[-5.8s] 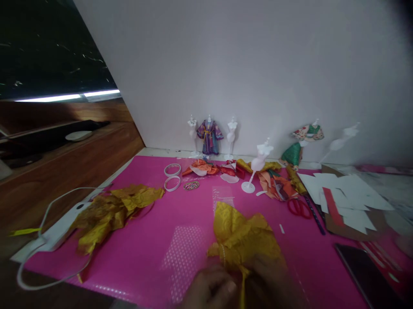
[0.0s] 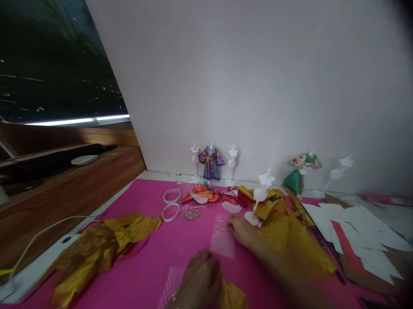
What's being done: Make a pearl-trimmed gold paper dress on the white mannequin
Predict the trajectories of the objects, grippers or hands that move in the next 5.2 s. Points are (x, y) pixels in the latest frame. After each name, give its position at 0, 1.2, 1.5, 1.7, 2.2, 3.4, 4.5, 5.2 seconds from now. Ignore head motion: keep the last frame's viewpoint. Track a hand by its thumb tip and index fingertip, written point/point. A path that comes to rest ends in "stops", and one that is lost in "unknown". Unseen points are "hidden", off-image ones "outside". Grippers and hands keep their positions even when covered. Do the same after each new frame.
thin white pearl sticker strip: hidden (232, 219) (234, 229) (232, 231) (236, 237) (246, 272) (248, 271) (239, 259)
left hand: (216, 276)/(219, 278) (229, 266)/(231, 263) (227, 239)/(229, 242) (229, 229)/(230, 232) (236, 241)/(234, 243) (244, 273)/(245, 282) (238, 272)/(243, 279) (230, 266)/(224, 269)
right hand: (226, 228)/(228, 225) (230, 211)/(229, 212) (233, 217)/(231, 221) (233, 224)/(232, 228) (236, 231)/(235, 235) (251, 260)/(251, 268) (251, 266)/(260, 280) (250, 252)/(251, 259)

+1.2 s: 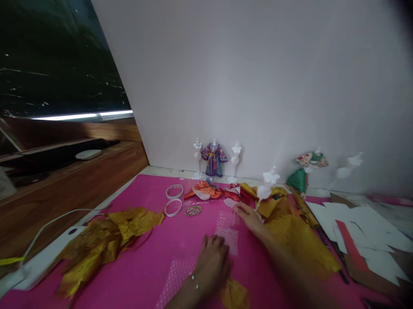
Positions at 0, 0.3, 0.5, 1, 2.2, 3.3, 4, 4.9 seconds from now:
thin white pearl sticker strip: (234, 215) (236, 226) (234, 228) (239, 234) (249, 269) (250, 268) (241, 255) (232, 224)
left hand: (230, 262)/(232, 259) (228, 236)/(231, 238) (231, 226)/(232, 228) (239, 238)/(237, 239) (247, 270)/(248, 278) (240, 268)/(245, 275) (231, 262)/(226, 264) (227, 228)/(223, 227)
right hand: (232, 207)/(231, 209) (235, 214)/(233, 218) (236, 221)/(234, 225) (239, 228)/(237, 232) (254, 257)/(254, 265) (254, 263)/(263, 277) (252, 249)/(253, 256) (238, 219)/(241, 217)

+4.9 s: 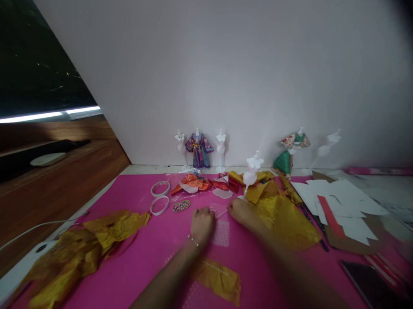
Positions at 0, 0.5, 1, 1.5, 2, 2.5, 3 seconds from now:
pearl-trimmed gold paper strip: (218, 279) (218, 279) (218, 279) (218, 279) (218, 279) (218, 279) (213, 289)
left hand: (216, 220)/(213, 218) (215, 223)/(215, 223) (217, 224)/(217, 226) (217, 225)/(217, 227) (213, 227)/(213, 229) (209, 223)/(210, 226) (195, 260)/(200, 262)
right hand: (228, 209)/(230, 206) (226, 209)/(229, 206) (226, 208)/(229, 205) (226, 214)/(227, 211) (221, 211)/(222, 208) (218, 211)/(219, 206) (243, 269)/(240, 276)

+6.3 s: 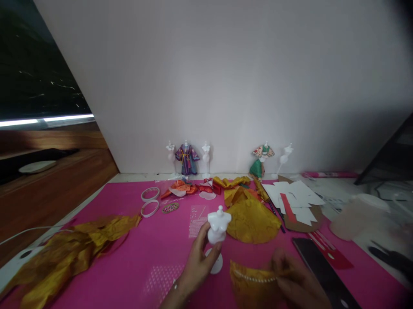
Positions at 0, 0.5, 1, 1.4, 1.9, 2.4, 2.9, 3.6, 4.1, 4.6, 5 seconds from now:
pearl-trimmed gold paper strip: (256, 284) (236, 282) (219, 236) (218, 232) (218, 231) (221, 229) (222, 230) (222, 238) (217, 245) (212, 247) (216, 256)
white mini mannequin: (217, 233) (217, 229) (217, 229) (217, 229) (218, 229) (219, 230) (220, 231) (220, 238) (218, 244) (217, 249) (219, 251)
left hand: (219, 243)/(215, 220) (215, 290)/(224, 261) (201, 231)/(201, 224) (204, 227)/(204, 220) (207, 222)/(205, 219) (212, 219)/(208, 217) (217, 217)/(212, 214) (223, 223)/(221, 220) (222, 224)/(222, 221) (214, 221)/(215, 223) (220, 262)/(204, 236)
right hand: (280, 277)/(278, 280) (258, 277)/(257, 276) (242, 231)/(238, 228) (240, 223)/(235, 218) (233, 220)/(232, 215) (232, 217)/(231, 218) (228, 214)/(227, 212) (227, 219)/(224, 222) (226, 228)/(222, 229) (224, 236)/(223, 235) (230, 246)/(224, 246)

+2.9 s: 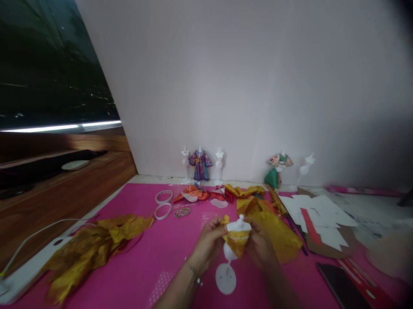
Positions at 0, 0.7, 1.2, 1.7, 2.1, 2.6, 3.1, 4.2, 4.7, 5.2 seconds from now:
pearl-trimmed gold paper strip: (237, 242) (237, 251) (232, 257) (226, 259) (232, 270) (232, 273) (231, 273) (233, 271) (234, 268) (235, 267)
white mini mannequin: (235, 243) (236, 251) (233, 257) (232, 263) (235, 265) (232, 275) (231, 277) (232, 273) (235, 271) (237, 270)
left hand: (233, 228)/(227, 224) (239, 235)/(237, 231) (237, 236)/(237, 232) (228, 231)/(229, 233) (236, 279)/(218, 246) (228, 271)/(223, 248) (230, 270)/(226, 253) (232, 266)/(228, 249) (233, 266)/(234, 248) (238, 268)/(238, 239)
right hand: (244, 226)/(242, 224) (243, 231)/(240, 233) (243, 240)/(238, 241) (241, 249)/(239, 248) (246, 262)/(241, 261) (242, 274)/(234, 268) (245, 279)/(235, 267) (246, 277)/(253, 271) (244, 272)/(246, 267) (246, 270)/(249, 256)

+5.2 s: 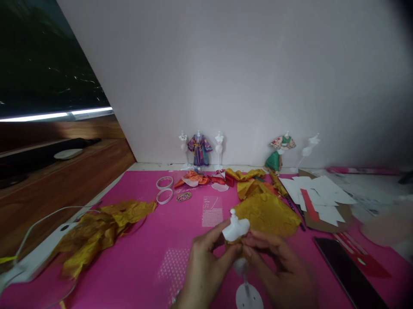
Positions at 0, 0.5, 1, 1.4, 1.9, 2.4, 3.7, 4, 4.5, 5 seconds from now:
pearl-trimmed gold paper strip: (236, 245) (237, 242) (227, 224) (233, 224) (233, 228) (235, 233) (232, 243) stops
white mini mannequin: (238, 248) (240, 247) (231, 233) (233, 230) (233, 232) (236, 236) (232, 249) stops
left hand: (239, 246)/(239, 220) (244, 247)/(241, 222) (221, 213)/(222, 210) (230, 213)/(229, 209) (230, 216)/(228, 210) (238, 223)/(236, 212) (234, 240)/(233, 220) (235, 242)/(236, 220) (240, 247)/(241, 224) (238, 248)/(242, 225)
right hand: (247, 247)/(250, 235) (257, 248)/(250, 236) (254, 242)/(253, 237) (236, 235)/(245, 239) (244, 231)/(247, 227) (242, 233)/(237, 236) (247, 253)/(243, 252) (244, 257)/(233, 247) (245, 261)/(234, 245) (247, 261)/(234, 246)

